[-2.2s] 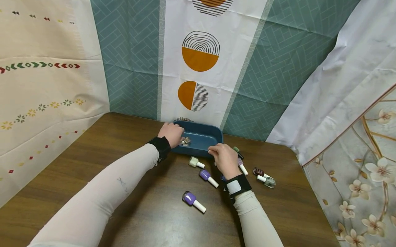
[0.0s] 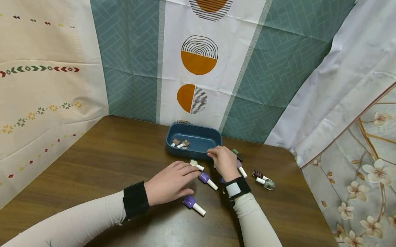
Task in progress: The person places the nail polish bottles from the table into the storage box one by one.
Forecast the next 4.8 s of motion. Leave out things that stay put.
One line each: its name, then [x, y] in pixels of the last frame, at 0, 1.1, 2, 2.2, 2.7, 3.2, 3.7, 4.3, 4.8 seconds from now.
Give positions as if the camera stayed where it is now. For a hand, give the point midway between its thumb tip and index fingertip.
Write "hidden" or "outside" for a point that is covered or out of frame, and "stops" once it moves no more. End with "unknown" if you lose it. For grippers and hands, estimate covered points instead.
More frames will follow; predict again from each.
purple nail polish bottle with white cap: [192, 204] [192, 204] [194, 205] [195, 204] [194, 200] [195, 184] [194, 169] [192, 153] [191, 144]
left hand: [195, 184] [194, 203] [191, 206] [191, 206] [191, 202] [191, 186] [190, 171] [189, 156] [188, 146]

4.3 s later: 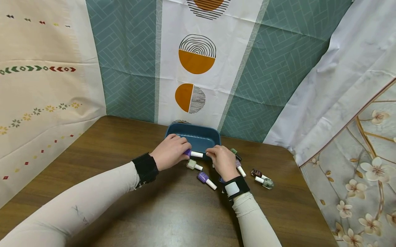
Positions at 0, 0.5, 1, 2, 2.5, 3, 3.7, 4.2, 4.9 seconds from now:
purple nail polish bottle with white cap: [191, 153] [190, 144] [188, 141] [186, 139] stops
left hand: [187, 155] [186, 146] [184, 142] [181, 141] [180, 141] [179, 140] [180, 136] [182, 138] [187, 144]

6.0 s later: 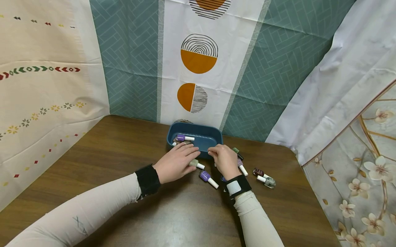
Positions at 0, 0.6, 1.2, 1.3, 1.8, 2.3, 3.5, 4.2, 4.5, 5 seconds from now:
pale green nail polish bottle: [196, 164] [196, 164] [196, 164] [196, 164] [196, 164] [198, 166] [197, 167] [198, 165] [198, 164] [199, 156]

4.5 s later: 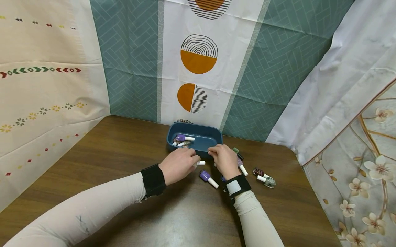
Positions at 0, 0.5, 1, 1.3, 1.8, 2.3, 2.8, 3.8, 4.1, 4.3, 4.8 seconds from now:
pale green nail polish bottle: [198, 163] [199, 156] [199, 148] [199, 144] [198, 138] [198, 138] [198, 140] [196, 145] stops
left hand: [195, 165] [196, 158] [196, 150] [196, 146] [196, 141] [196, 140] [196, 142] [195, 147] stops

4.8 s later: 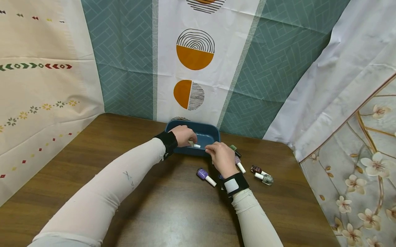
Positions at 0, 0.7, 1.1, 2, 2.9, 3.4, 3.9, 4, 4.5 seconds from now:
left hand: [191, 145] [192, 143] [189, 137] [183, 137] [176, 143] stops

